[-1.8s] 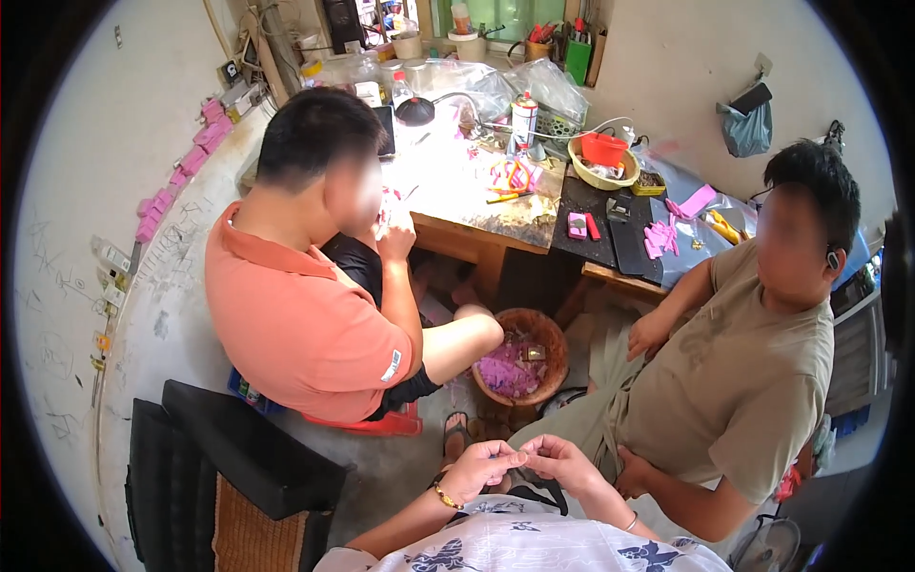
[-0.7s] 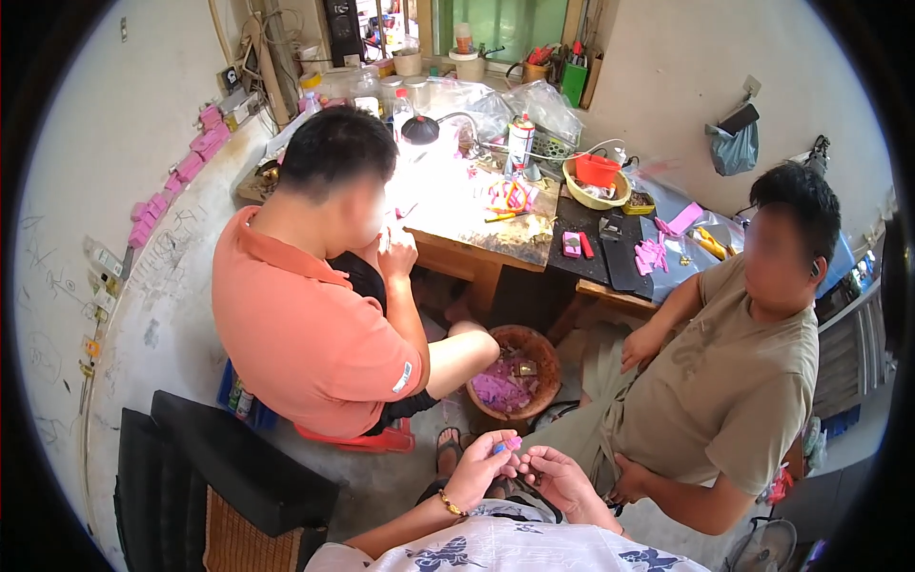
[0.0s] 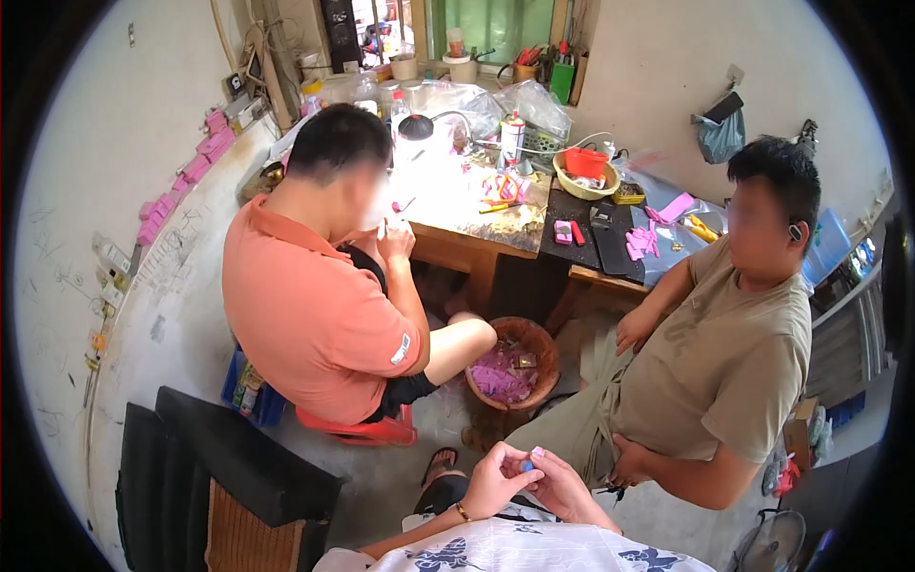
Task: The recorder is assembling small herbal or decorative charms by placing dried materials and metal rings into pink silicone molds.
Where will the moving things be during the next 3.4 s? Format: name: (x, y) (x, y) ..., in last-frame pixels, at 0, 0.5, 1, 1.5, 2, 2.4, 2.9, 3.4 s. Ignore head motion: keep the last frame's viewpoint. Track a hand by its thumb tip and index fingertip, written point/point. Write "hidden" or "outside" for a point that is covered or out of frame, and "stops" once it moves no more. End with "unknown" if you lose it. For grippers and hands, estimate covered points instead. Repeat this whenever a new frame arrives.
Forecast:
pink silicone cone with blue end: (532, 459) (470, 457) (465, 458) (496, 455) (499, 436) stops
brass ring charm: hidden hidden hidden (505, 470) (534, 443) (536, 449) (543, 442) (553, 439)
left hand: (537, 471)/(526, 460) (476, 468)/(465, 451) (467, 470)/(459, 452) (494, 463)/(487, 451) (491, 454)/(488, 423) stops
right hand: (537, 455)/(531, 457) (482, 447)/(471, 453) (476, 447)/(464, 452) (516, 446)/(500, 449) (586, 419)/(536, 395) (598, 425)/(540, 399) (605, 421)/(552, 392) (570, 448)/(554, 392)

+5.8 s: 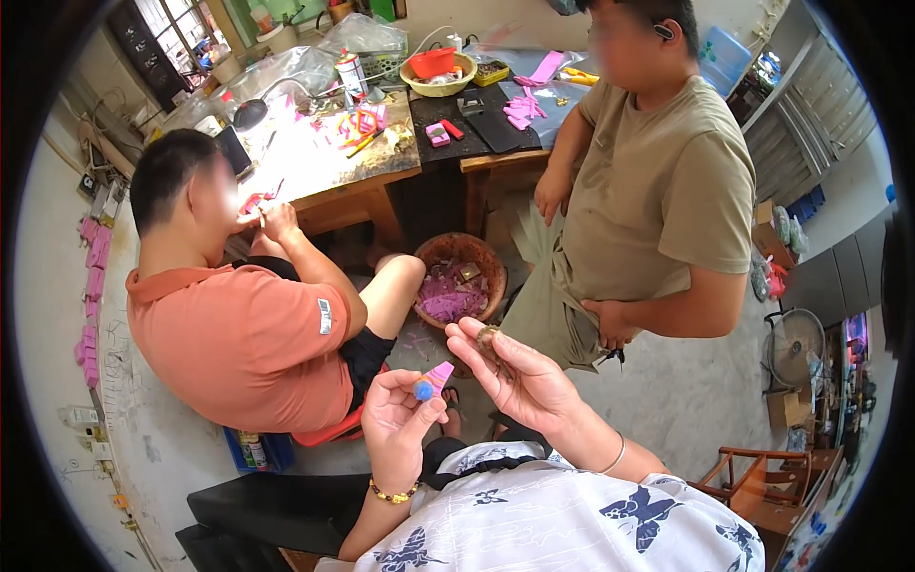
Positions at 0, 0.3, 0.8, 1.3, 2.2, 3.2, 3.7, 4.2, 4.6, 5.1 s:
pink silicone cone with blue end: (433, 382) (432, 383) (447, 382) (455, 386) (458, 395) (480, 403) (519, 392) hidden hidden hidden
brass ring charm: (488, 342) (490, 358) (490, 365) (489, 381) (486, 410) hidden hidden hidden hidden hidden
left hand: (439, 399)/(416, 376) (439, 402)/(415, 377) (449, 402)/(432, 378) (452, 406)/(439, 384) (459, 411)/(447, 391) (471, 413)/(471, 418) (453, 436)/(452, 446) unknown
right hand: (503, 331)/(467, 324) (514, 319)/(464, 323) (500, 348)/(469, 349) (490, 368)/(479, 382) (486, 389)/(467, 389) (478, 390)/(478, 404) (518, 368)/(520, 385) unknown

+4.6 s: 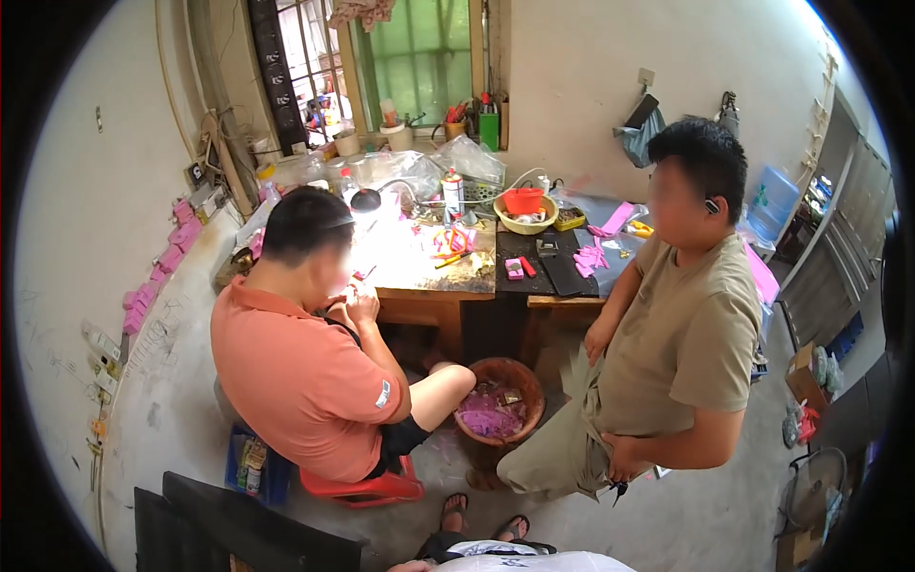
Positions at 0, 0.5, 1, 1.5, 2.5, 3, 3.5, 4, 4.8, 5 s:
pink silicone cone with blue end: hidden hidden hidden hidden hidden hidden hidden hidden (564, 531) (562, 513)

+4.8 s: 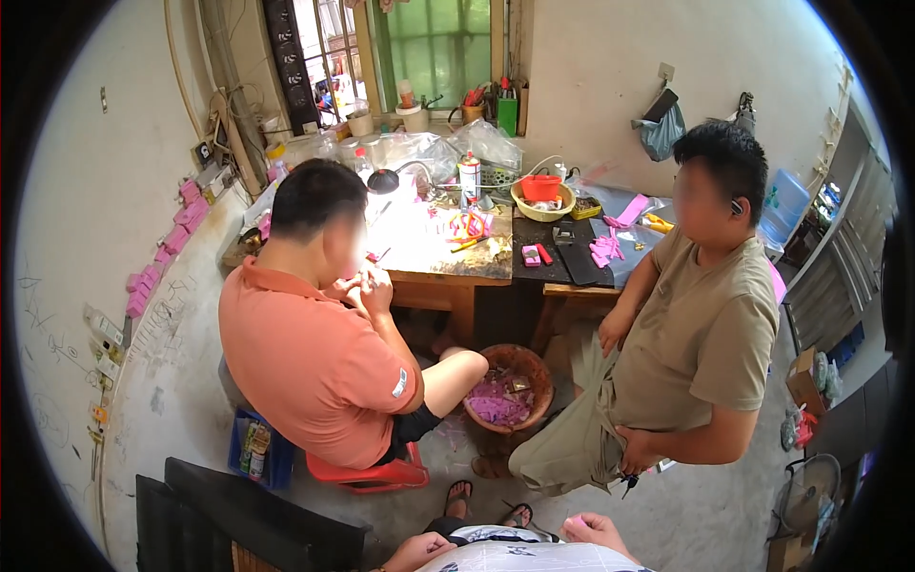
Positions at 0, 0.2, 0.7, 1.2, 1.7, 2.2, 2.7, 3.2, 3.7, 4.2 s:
pink silicone cone with blue end: (578, 522) (576, 504) (560, 493) (560, 493) (568, 539) outside outside (783, 527) (834, 433) (841, 370)
pink silicone mold block: hidden (362, 272) (362, 272) (415, 386) (537, 508) (648, 565) (744, 536) (822, 456) (839, 392) (841, 330)
left hand: (449, 547)/(448, 549) (435, 550)/(438, 552) (460, 462)/(449, 445) (442, 379)/(421, 373) (531, 518)/(527, 510) outside/(630, 561) (728, 546)/(725, 533) (805, 473)/(799, 466) (828, 405)/(824, 404) (833, 341)/(830, 342)
right hand: (569, 516)/(563, 526) (570, 502)/(563, 515) (559, 486)/(551, 497) (559, 490)/(547, 494) (575, 527)/(563, 526) outside outside (787, 524)/(786, 520) (837, 428)/(833, 426) (842, 368)/(841, 366)

